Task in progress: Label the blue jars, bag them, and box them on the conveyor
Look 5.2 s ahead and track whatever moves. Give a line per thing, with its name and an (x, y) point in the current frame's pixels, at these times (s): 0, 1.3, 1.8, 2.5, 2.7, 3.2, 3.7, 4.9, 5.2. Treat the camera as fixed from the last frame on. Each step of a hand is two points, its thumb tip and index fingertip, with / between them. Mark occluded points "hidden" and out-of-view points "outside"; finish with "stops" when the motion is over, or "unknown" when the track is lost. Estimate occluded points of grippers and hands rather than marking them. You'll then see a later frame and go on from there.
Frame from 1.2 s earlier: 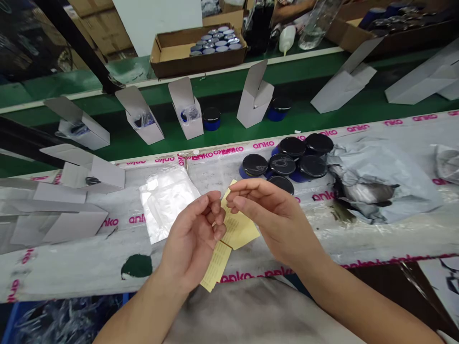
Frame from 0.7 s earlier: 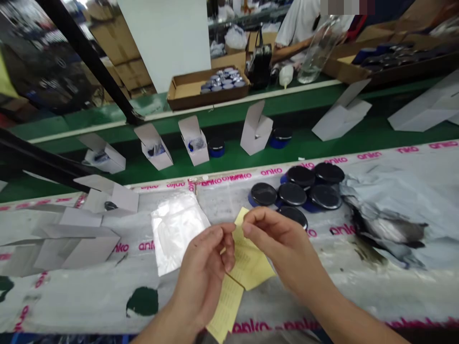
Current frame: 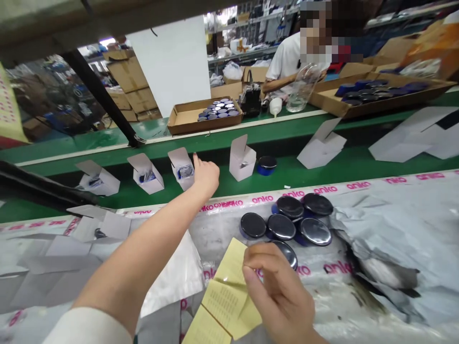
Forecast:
blue jar with black lid: hidden (214, 255) (209, 251) (210, 251) (210, 251) (216, 255) (220, 255) (211, 269) (211, 269)
clear plastic bag: hidden hidden hidden hidden hidden hidden hidden (172, 228) (159, 229)
left hand: (211, 176)/(214, 164) (232, 277)/(217, 233) (228, 268)/(211, 235) (227, 267)/(209, 235) (227, 267)/(209, 235) (231, 273)/(213, 239) (207, 257)/(212, 235) (157, 222)/(157, 219) (133, 215)/(131, 216)
right hand: (249, 268)/(247, 272) (236, 250)/(234, 258) (221, 258)/(220, 263) (220, 258)/(217, 260) (221, 257)/(218, 259) (221, 255)/(233, 261) (221, 269)/(216, 238) (174, 241)/(177, 204) (167, 249)/(170, 235)

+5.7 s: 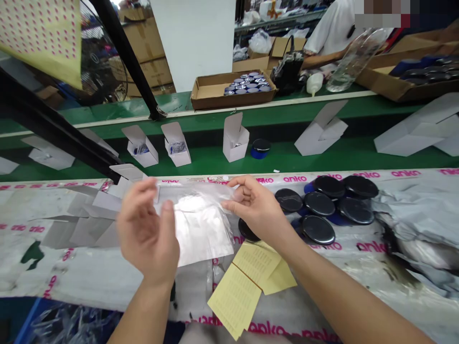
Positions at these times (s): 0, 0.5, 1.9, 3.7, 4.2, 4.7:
blue jar with black lid: (248, 230) (248, 230) (259, 228) (210, 129) (208, 143) (204, 148)
clear plastic bag: (197, 193) (232, 205) (249, 203) (209, 128) (208, 142) (204, 147)
left hand: (181, 196)/(167, 189) (235, 213)/(228, 215) (231, 228)/(237, 226) unknown
right hand: (222, 202)/(227, 188) (219, 205)/(225, 188) (245, 228)/(254, 217) (211, 135)/(207, 119) (212, 152)/(206, 145) (243, 228)/(242, 221)

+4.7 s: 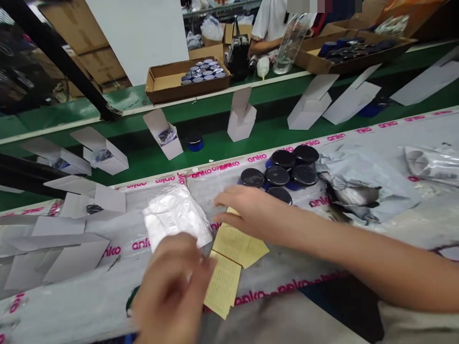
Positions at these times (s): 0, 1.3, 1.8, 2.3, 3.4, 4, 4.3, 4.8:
blue jar with black lid: (194, 141) (194, 141) (194, 141) (194, 141) (194, 141) (180, 148) (198, 173) (200, 205)
right hand: (213, 217)/(213, 210) (236, 231)/(232, 234) (238, 235)/(234, 235) (238, 232)/(236, 235) (238, 215)/(238, 222) (239, 212)/(237, 219) (233, 201)/(234, 210) (211, 204)/(216, 212)

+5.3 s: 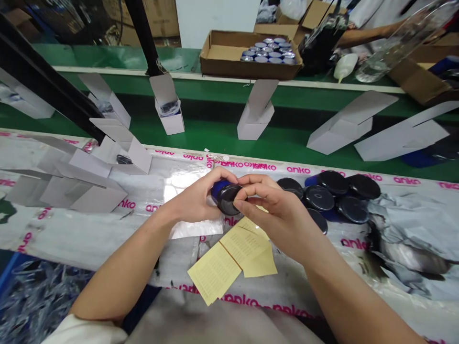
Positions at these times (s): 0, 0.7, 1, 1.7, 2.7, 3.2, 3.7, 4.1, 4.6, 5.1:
blue jar with black lid: (227, 197) (230, 203) (239, 207) (230, 203) stops
clear plastic bag: hidden hidden hidden (191, 197) (193, 187) (183, 167) (188, 175) (185, 177) (185, 178) (184, 188)
left hand: (219, 213)/(236, 186) (231, 222)/(242, 193) (238, 224)/(247, 198) (196, 173)/(197, 176) (193, 164)/(197, 167) (167, 144)/(160, 148) (177, 155)/(176, 159) (160, 142)/(158, 147) (176, 148)/(167, 155) (183, 177)/(171, 171)
right hand: (237, 201)/(236, 208) (235, 205)/(241, 204) (251, 200)/(250, 183) (222, 211)/(216, 180) (206, 173)/(192, 163) (190, 165)/(194, 141) (199, 174)/(197, 170) (192, 222)/(187, 203) (189, 210)/(192, 216) (189, 178)/(184, 156)

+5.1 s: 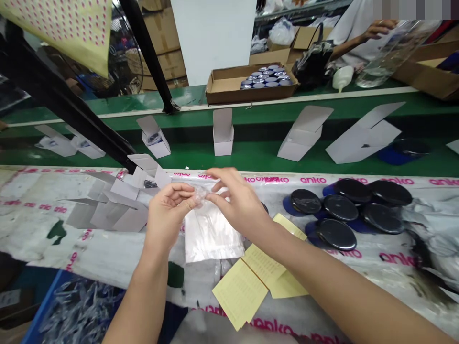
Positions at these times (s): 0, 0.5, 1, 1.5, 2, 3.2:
blue jar with black lid: (264, 208) (264, 208) (263, 208) (263, 208) (261, 227) (260, 204)
clear plastic bag: (204, 205) (216, 194) (221, 194) (226, 199) (238, 215) (242, 199)
left hand: (203, 196)/(192, 191) (206, 184)/(195, 179) (212, 181)/(202, 178) (218, 183)/(220, 181) (242, 208)/(239, 200) (232, 205)/(240, 204)
right hand: (208, 196)/(202, 178) (234, 193)/(230, 181) (240, 192)/(234, 177) (263, 220)/(252, 198) (250, 241)/(237, 206) (249, 206)/(261, 203)

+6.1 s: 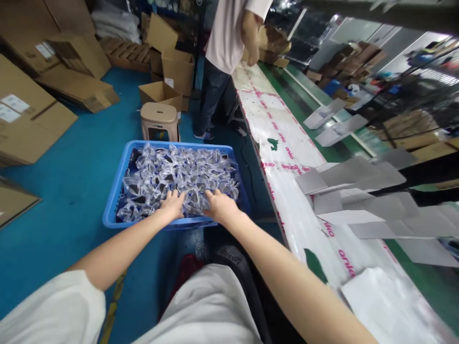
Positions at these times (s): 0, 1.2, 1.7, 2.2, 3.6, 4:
handful of bagged blue jars: (208, 201) (219, 184) (433, 270) (385, 263) (440, 302) outside
handful of bagged blue jars: (176, 198) hidden hidden hidden (431, 269) (403, 257)
right hand: (209, 208)/(211, 198) (212, 202)/(218, 176) (401, 288)/(413, 255) (365, 281)/(375, 249) (436, 325)/(433, 290) outside

